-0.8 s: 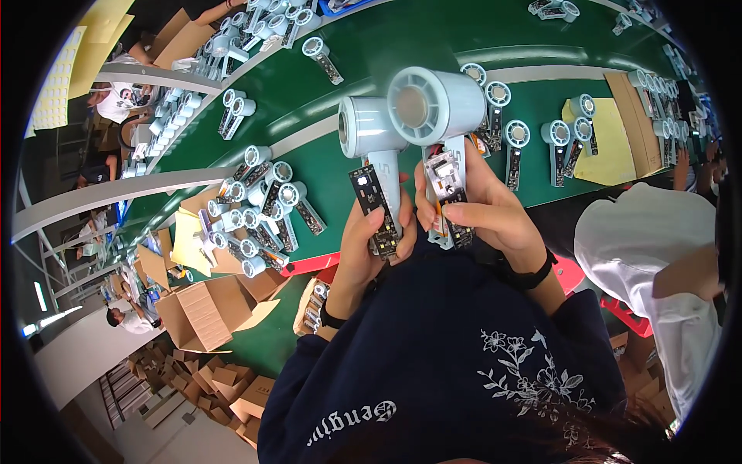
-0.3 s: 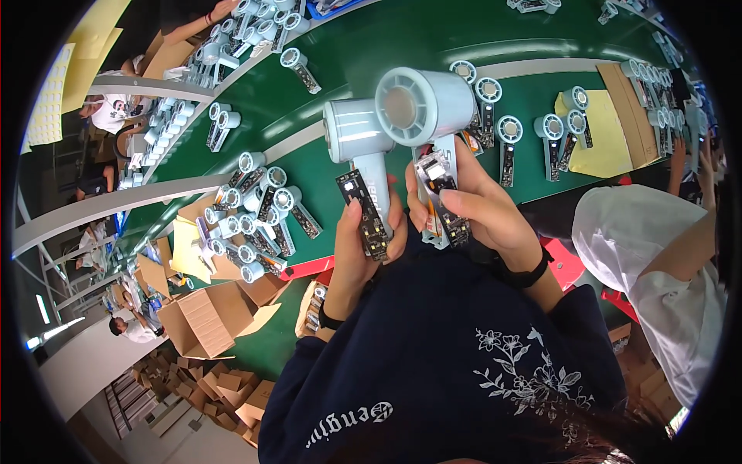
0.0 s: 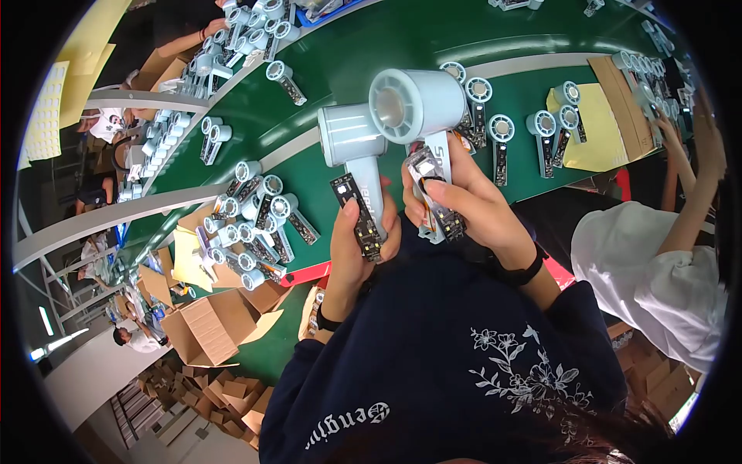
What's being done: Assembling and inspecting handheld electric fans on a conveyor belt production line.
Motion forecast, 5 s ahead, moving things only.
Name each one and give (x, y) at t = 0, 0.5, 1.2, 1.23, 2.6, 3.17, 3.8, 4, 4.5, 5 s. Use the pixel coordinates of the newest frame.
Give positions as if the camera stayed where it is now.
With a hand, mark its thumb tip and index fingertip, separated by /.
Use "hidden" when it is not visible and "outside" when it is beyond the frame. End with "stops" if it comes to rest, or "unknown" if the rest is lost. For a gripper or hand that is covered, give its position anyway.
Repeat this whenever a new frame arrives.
light blue handheld fan: (357, 169) (394, 144) (493, 105) (497, 104) hidden hidden hidden hidden hidden hidden
light blue handheld fan: (425, 139) (495, 112) (583, 115) (585, 116) (532, 128) stops
light blue handheld fan: (284, 80) (284, 80) (284, 80) (284, 80) (226, 116) (350, 129) (280, 25) hidden (685, 103) (612, 147)
light blue handheld fan: (268, 198) (268, 198) (268, 198) (268, 198) (268, 198) (268, 198) (268, 198) (263, 186) (347, 159) (352, 145)
left hand: (346, 197)/(389, 179) (383, 171)/(418, 162) (488, 114)/(498, 127) (492, 112)/(500, 125) (257, 126)/(248, 135) (391, 169)/(384, 152) (272, 199)/(266, 213) (264, 190)/(267, 200) (360, 201)/(370, 170) (367, 184)/(366, 149)
right hand: (430, 188)/(408, 137) (492, 155)/(476, 114) (575, 142)/(562, 110) (576, 142)/(564, 110) (520, 144)/(529, 139) (425, 131)/(420, 127) (453, 122)/(422, 86) (457, 146)/(422, 83) (490, 179)/(444, 117) (473, 169)/(446, 113)

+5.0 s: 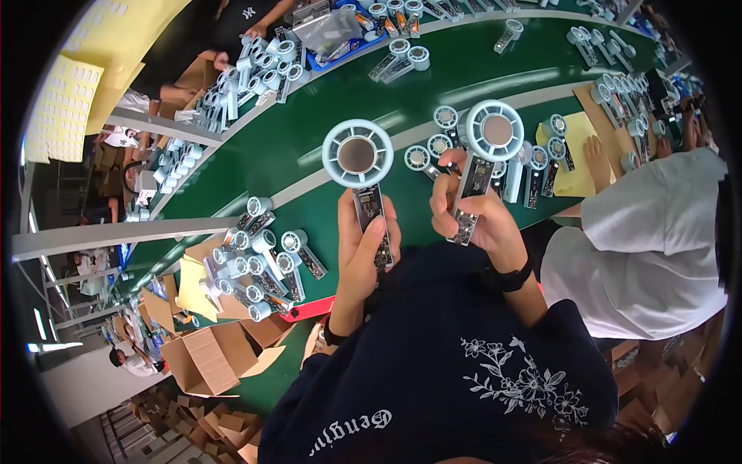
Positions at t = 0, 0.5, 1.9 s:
light blue handheld fan: (483, 160) (433, 183) (426, 203)
left hand: (377, 215)/(374, 187) (371, 218)/(366, 180) (378, 232)/(380, 207)
right hand: (464, 199)/(440, 154) (438, 238)/(411, 205) (434, 248)/(414, 227)

